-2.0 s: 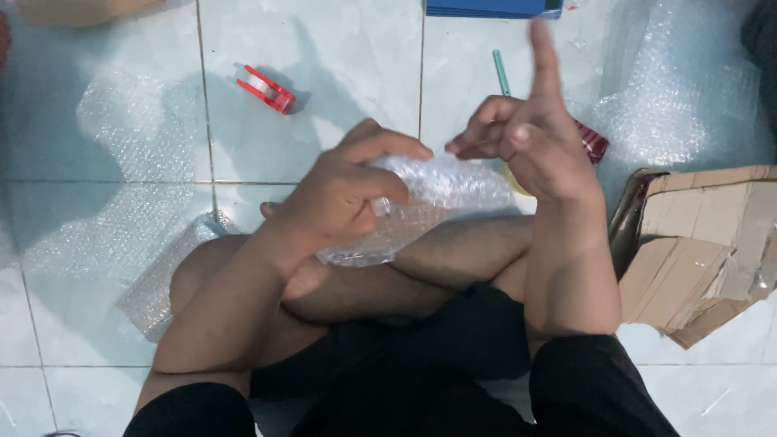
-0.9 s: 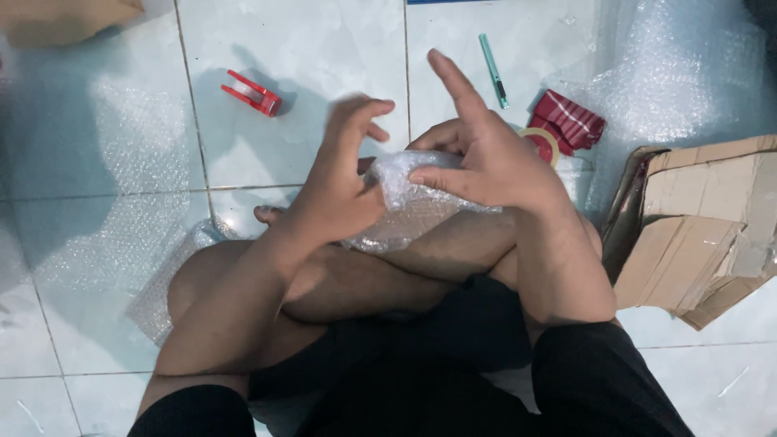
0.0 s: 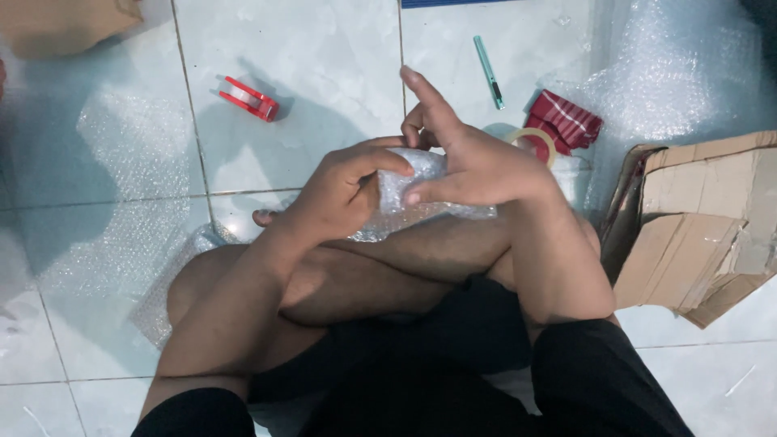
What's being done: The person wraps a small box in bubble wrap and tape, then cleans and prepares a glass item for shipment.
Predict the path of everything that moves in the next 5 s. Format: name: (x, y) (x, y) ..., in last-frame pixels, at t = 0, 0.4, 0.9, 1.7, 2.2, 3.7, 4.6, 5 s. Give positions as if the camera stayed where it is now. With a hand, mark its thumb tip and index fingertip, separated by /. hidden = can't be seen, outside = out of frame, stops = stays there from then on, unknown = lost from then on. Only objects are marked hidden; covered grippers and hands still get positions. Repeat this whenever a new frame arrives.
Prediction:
bubble-wrapped flat box: (410, 192) (396, 189) (391, 192) (393, 186) (398, 200) (363, 174) (354, 147) (357, 137)
left hand: (372, 186)/(408, 172) (353, 181)/(384, 185) (348, 190)/(355, 199) (372, 178)/(371, 154) (373, 197)/(393, 158) (337, 176)/(366, 147) (335, 162)/(362, 131) (340, 162)/(367, 138)
right hand: (408, 199)/(406, 74) (401, 222)/(410, 69) (409, 191)/(412, 78) (433, 192)/(440, 63) (430, 199)/(424, 67) (404, 190)/(397, 177) (381, 157)/(414, 108) (377, 145)/(420, 107)

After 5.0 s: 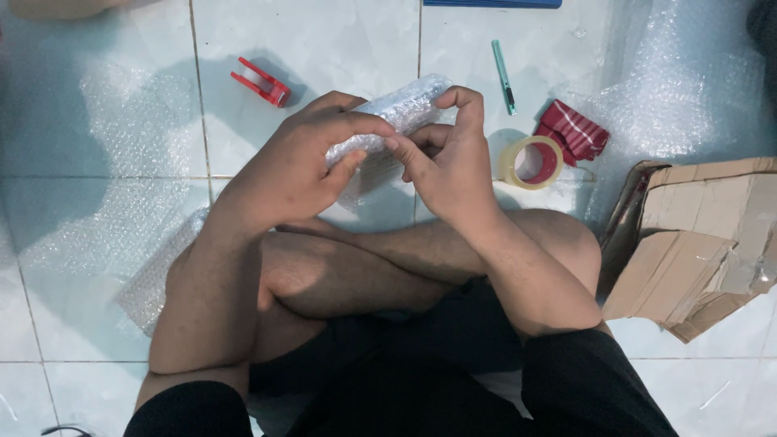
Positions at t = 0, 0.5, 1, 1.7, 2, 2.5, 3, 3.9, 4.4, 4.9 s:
bubble-wrapped flat box: (382, 131) (383, 130) (388, 130) (380, 133) (419, 104) (437, 107) (432, 98) stops
red tape dispenser: (262, 83) (262, 83) (262, 83) (262, 83) (262, 83) (262, 83) (362, 95) (388, 93) (379, 89) (372, 76)
left hand: (359, 156)/(388, 133) (355, 160)/(386, 132) (353, 165)/(388, 140) (342, 124)/(325, 24) (274, 67)/(234, 1) (280, 104)/(220, 43) (362, 121)/(355, 44) (391, 120)/(393, 58) (379, 125)/(380, 52) (378, 118)/(368, 34)
right hand: (396, 141)/(443, 106) (394, 150)/(442, 108) (386, 142)/(446, 105) (412, 138)/(412, 117) (445, 93)/(443, 80) (467, 97)/(490, 71) (375, 120)/(387, 98) (394, 107)/(388, 118) (393, 109)/(385, 114) (388, 111)/(384, 121)

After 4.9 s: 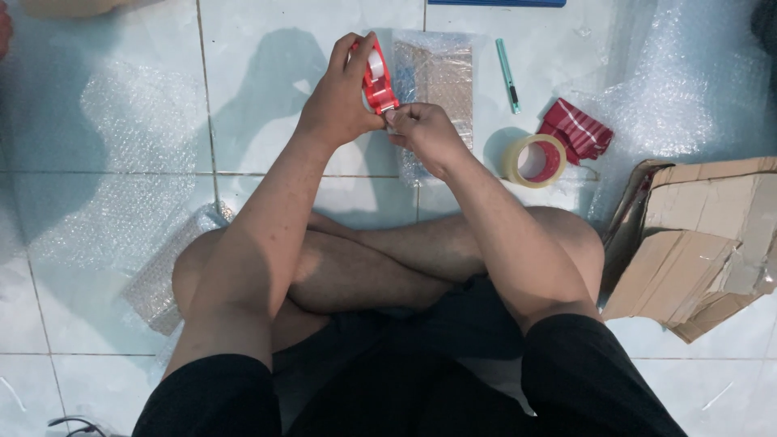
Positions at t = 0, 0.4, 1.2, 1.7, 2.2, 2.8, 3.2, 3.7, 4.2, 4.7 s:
bubble-wrapped flat box: (435, 95) (435, 95) (435, 95) (417, 102) (387, 104) (411, 108) (422, 117) (438, 113) (438, 111) (427, 100)
red tape dispenser: (378, 75) (376, 75) (319, 76) (308, 76) stops
left hand: (380, 120)/(372, 39) (385, 117)/(370, 37) (329, 105)/(298, 42) (367, 86)/(323, 38) (360, 83)/(348, 34) (386, 104)/(386, 56) (391, 118)/(399, 77) (395, 131)/(404, 85) (384, 111)/(397, 81) (378, 122)/(394, 79)
right hand: (391, 114)/(386, 124) (390, 113)/(387, 122) (448, 98)/(471, 61) (436, 101)/(501, 40) (431, 115)/(507, 29) (419, 124)/(413, 101) (421, 132)/(446, 84) (424, 112)/(461, 83) (417, 119)/(459, 81) (422, 131)/(459, 82)

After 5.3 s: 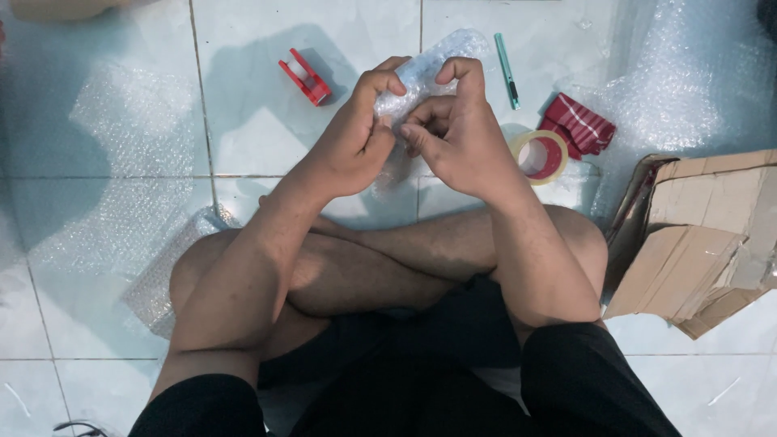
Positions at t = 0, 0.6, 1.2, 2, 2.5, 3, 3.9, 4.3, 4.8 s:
bubble-wrapped flat box: (415, 100) (421, 95) (400, 117) (389, 115) (415, 113) (399, 57) (407, 124) (406, 134) (392, 142)
left hand: (381, 130)/(401, 89) (388, 137)/(410, 100) (364, 129)/(386, 85) (331, 73)/(326, 34) (368, 94)/(339, 36) (316, 61)/(308, 32) (392, 100)/(396, 93) (396, 94)/(399, 99) (339, 54)/(358, 63)
right hand: (411, 129)/(444, 82) (411, 129)/(444, 78) (395, 120)/(437, 63) (425, 119)/(443, 64) (439, 106)/(431, 72) (519, 64)/(534, 26) (444, 102)/(438, 87) (439, 86)/(429, 94) (429, 97)/(417, 85)

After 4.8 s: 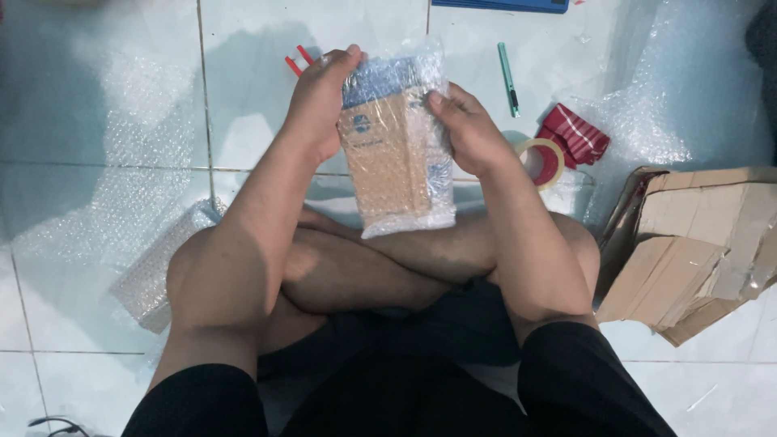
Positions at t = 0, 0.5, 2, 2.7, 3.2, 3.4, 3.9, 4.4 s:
bubble-wrapped flat box: (396, 143) (404, 131) (411, 129) (408, 132) (405, 124) (409, 128) stops
left hand: (348, 53)/(365, 63) (399, 92)/(397, 69) (398, 106)/(399, 85) (385, 89)/(394, 84) (373, 80)/(380, 74) (375, 80)/(380, 75) (394, 91)/(395, 84) (403, 98)/(399, 92)
right hand: (434, 100)/(422, 88) (453, 86)/(440, 84) (448, 97)/(440, 77) (458, 92)/(441, 61) (474, 88)/(457, 52) (447, 89)/(444, 74) (441, 94)/(438, 81) (438, 94)/(426, 85)

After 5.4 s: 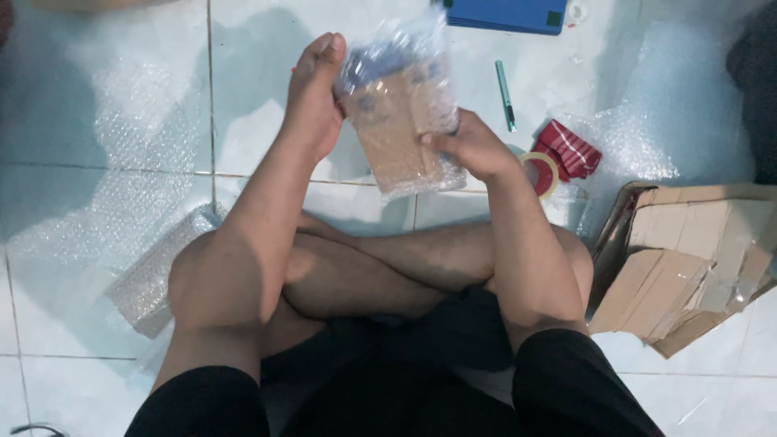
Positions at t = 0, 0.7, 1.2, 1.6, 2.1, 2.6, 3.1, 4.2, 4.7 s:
bubble-wrapped flat box: (403, 109) (386, 40) outside outside outside stops
left hand: (329, 47)/(343, 36) (367, 73)/(353, 65) outside outside (355, 243)/(356, 204) (379, 286)/(381, 273) (404, 324)/(402, 306) (393, 321)/(396, 296) (347, 290)/(351, 277)
right hand: (431, 143)/(425, 126) (428, 116)/(439, 74) outside outside (518, 229)/(517, 219) (489, 321)/(485, 327) (458, 353)/(454, 361) (437, 330)/(433, 326) (406, 188)/(432, 196)

